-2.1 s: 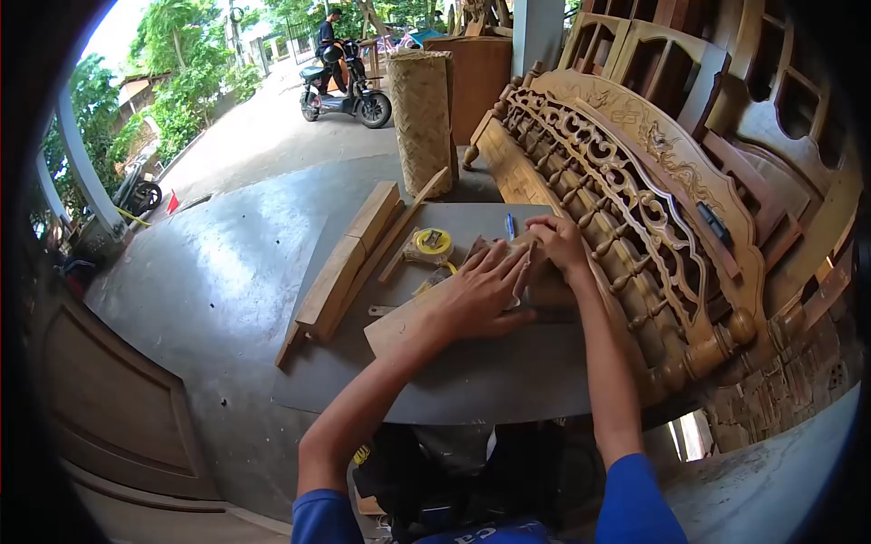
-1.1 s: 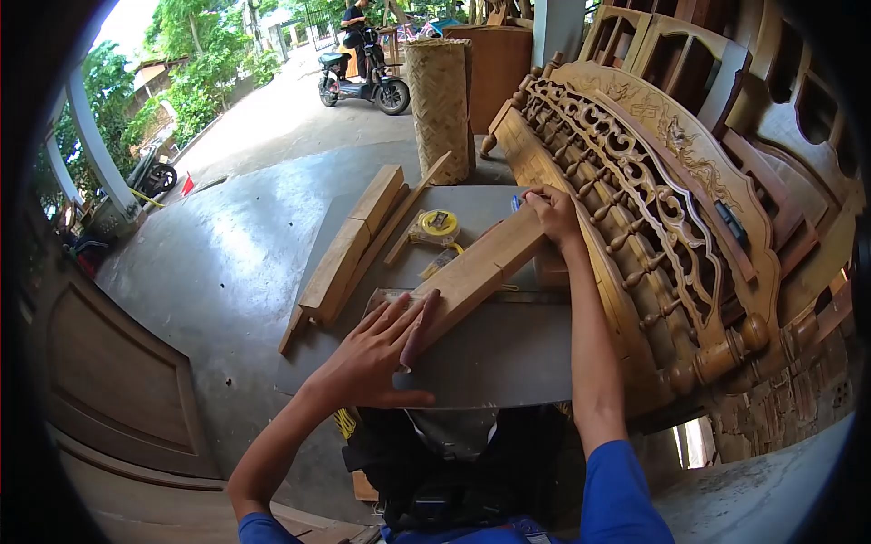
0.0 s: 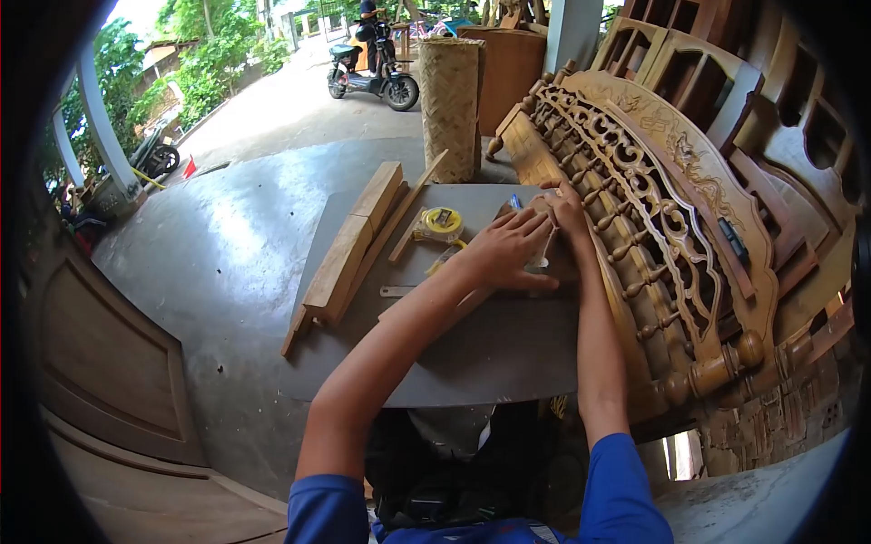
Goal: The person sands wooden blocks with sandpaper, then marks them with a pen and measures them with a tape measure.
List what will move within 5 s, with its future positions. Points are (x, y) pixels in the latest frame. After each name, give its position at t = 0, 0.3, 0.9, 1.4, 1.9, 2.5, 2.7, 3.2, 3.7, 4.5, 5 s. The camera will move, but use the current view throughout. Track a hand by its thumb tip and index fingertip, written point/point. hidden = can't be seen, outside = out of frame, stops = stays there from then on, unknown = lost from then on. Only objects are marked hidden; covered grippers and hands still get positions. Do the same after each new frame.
light wooden block with pen marks: (467, 296) (481, 275) (478, 282) (485, 271) (489, 276) (474, 288) (478, 284) (487, 277) (499, 270) (490, 277) (504, 278)
folded dark red sandpaper: (539, 239) (435, 322) (423, 330) (461, 299) (513, 272) (512, 262) (448, 330) (461, 329) (474, 316) (460, 329) (460, 332)
left hand: (551, 292)/(547, 214) (447, 387)/(454, 288) (445, 394)/(446, 294) (466, 364)/(473, 272) (514, 330)/(523, 242) (515, 327)/(513, 238) (458, 396)/(457, 299) (481, 389)/(479, 290) (482, 383)/(486, 286) (475, 406)/(470, 296) (471, 409)/(462, 307)

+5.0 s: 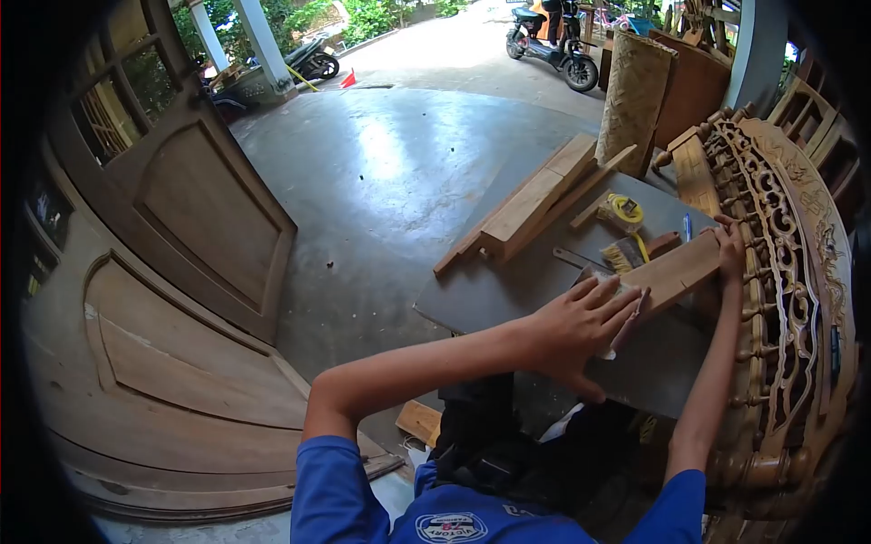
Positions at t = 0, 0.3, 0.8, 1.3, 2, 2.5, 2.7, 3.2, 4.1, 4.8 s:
light wooden block with pen marks: (653, 288) (640, 306) (635, 294) (657, 269) (637, 276) (633, 273) (641, 276) (636, 277) (645, 271) (633, 285)
folded dark red sandpaper: (625, 318) (705, 257) (688, 279) (668, 311) (697, 271) (684, 259) (648, 294) (619, 266) (648, 305) (683, 258)
left hand: (598, 395)/(637, 296) (700, 323)/(707, 240) (673, 343)/(698, 259) (643, 378)/(686, 287) (680, 337)/(704, 254) (678, 329)/(687, 240) (634, 365)/(654, 272) (627, 342)/(618, 241) (623, 381)/(666, 287) (683, 316)/(696, 234)

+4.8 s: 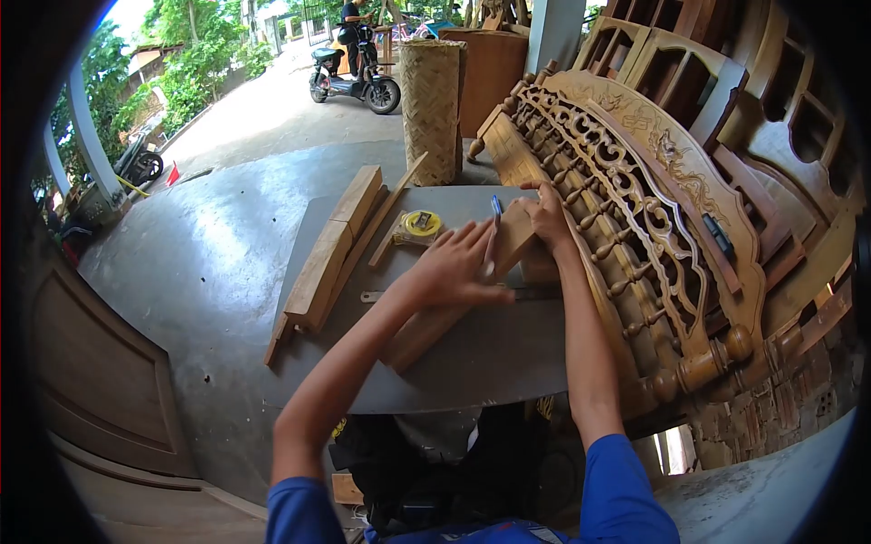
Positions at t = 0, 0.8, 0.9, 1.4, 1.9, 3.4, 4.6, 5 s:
light wooden block with pen marks: (460, 288) (473, 277) (457, 290) (474, 281) (459, 286) (463, 289) (483, 274) (482, 297)
folded dark red sandpaper: (487, 248) (467, 309) (403, 367) (477, 292) (499, 296) (421, 352) (473, 302) (508, 250)
left hand: (509, 302)/(494, 217) (473, 387)/(479, 278) (413, 451)/(418, 338) (491, 365)/(489, 260) (525, 369)/(505, 265) (441, 404)/(444, 315) (492, 371)/(492, 269) (524, 310)/(520, 225)
right hand: (523, 198)/(522, 183) (524, 200)/(519, 193) (523, 197)/(519, 189) (527, 198)/(521, 189) (524, 197)/(518, 189) (529, 193)/(521, 190) (555, 173)/(523, 178) (560, 172)/(521, 174)

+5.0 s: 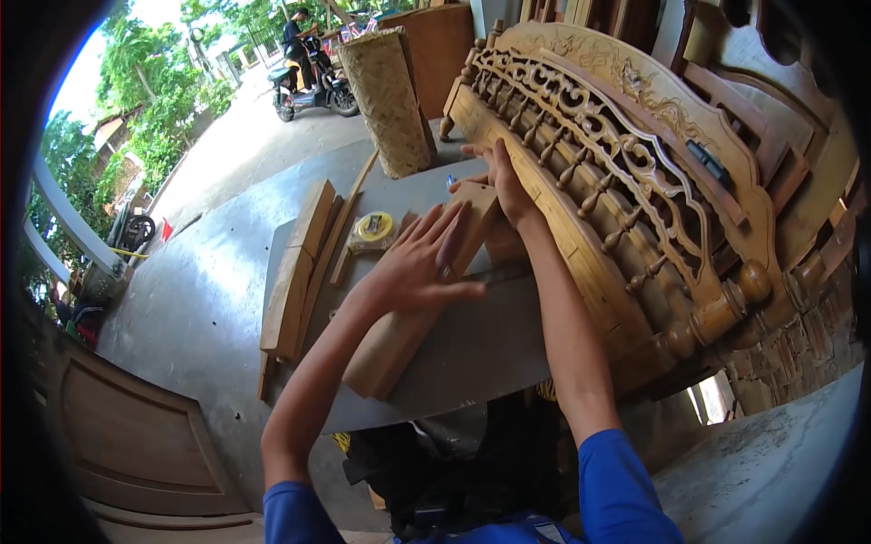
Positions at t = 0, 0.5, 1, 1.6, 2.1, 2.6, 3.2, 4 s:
light wooden block with pen marks: (415, 302) (399, 377) (399, 360) (421, 287) (426, 269) (401, 278) (412, 271) (401, 280)
folded dark red sandpaper: (450, 238) (448, 285) (395, 195) (560, 125) (491, 177) (428, 246) (499, 193) (439, 234)
left hand: (481, 300)/(462, 206) (460, 332)/(465, 253) (405, 210)/(406, 190) (433, 295)/(435, 255) (418, 316)/(395, 281) (404, 322)/(369, 303) (402, 324)/(371, 302) (400, 315)/(368, 295)
right hand: (498, 135)/(464, 147) (485, 142)/(454, 153) (424, 212)/(402, 176) (557, 140)/(556, 114) (456, 222)/(492, 147) (424, 268)/(403, 232) (482, 204)/(482, 157) (445, 281)/(412, 249)

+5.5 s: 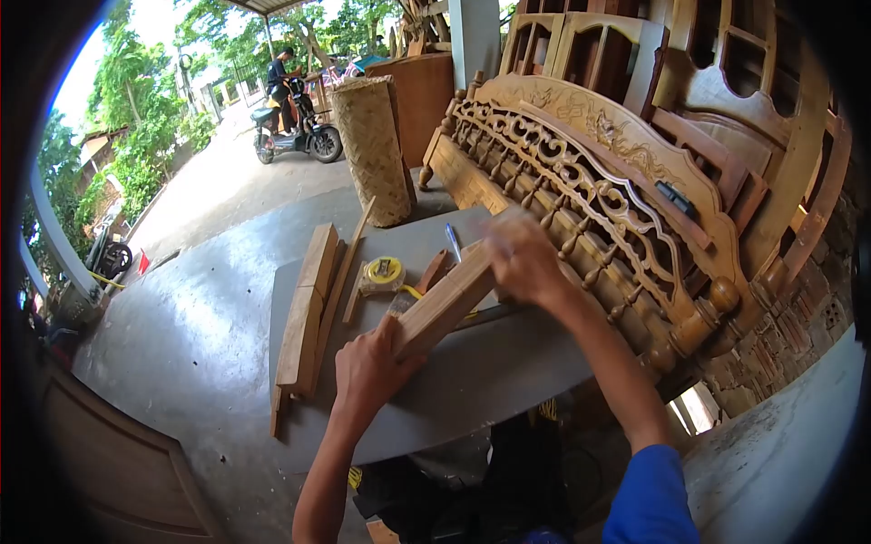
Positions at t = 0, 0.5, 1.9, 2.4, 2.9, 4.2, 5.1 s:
light wooden block with pen marks: (445, 303) (450, 298) (443, 293) (440, 303) (424, 296) (421, 301) (412, 314)
folded dark red sandpaper: (504, 238) (516, 233) (498, 228) (480, 241) (456, 242) (456, 244) (433, 294)
left hand: (422, 364)/(392, 338) (420, 366)/(389, 346) (409, 341)/(394, 327) (410, 341)/(389, 329) (405, 341)/(377, 323) (409, 349)/(376, 333) (423, 353)/(384, 302)
right hand: (489, 244)/(482, 217) (502, 239)/(495, 210) (484, 246)/(475, 212) (478, 256)/(463, 221) (456, 254)/(444, 231) (447, 260)/(440, 231) (478, 281)/(440, 278)

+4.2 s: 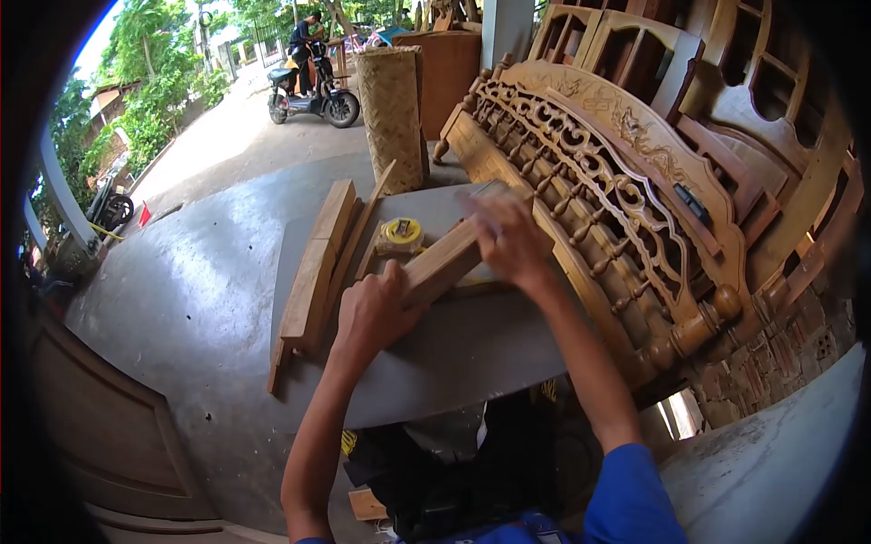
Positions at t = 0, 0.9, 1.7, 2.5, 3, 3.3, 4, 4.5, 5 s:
light wooden block with pen marks: (442, 264) (433, 275) (433, 271) (449, 256) (444, 263) (450, 263) (424, 284) (440, 270) (435, 287)
folded dark red sandpaper: (483, 211) (465, 253) (371, 282) (388, 263) (386, 282) (414, 253) (358, 303) (406, 259) (426, 239)
left hand: (424, 311)/(392, 292) (440, 315)/(405, 260) (389, 313)/(381, 282) (434, 295)/(431, 249) (425, 314)/(417, 270) (457, 277)/(454, 239) (407, 343)/(421, 296) (454, 296)/(451, 254) (470, 269)/(459, 223)
right hand: (473, 226)/(469, 196) (512, 244)/(473, 238) (478, 212)/(482, 209) stops

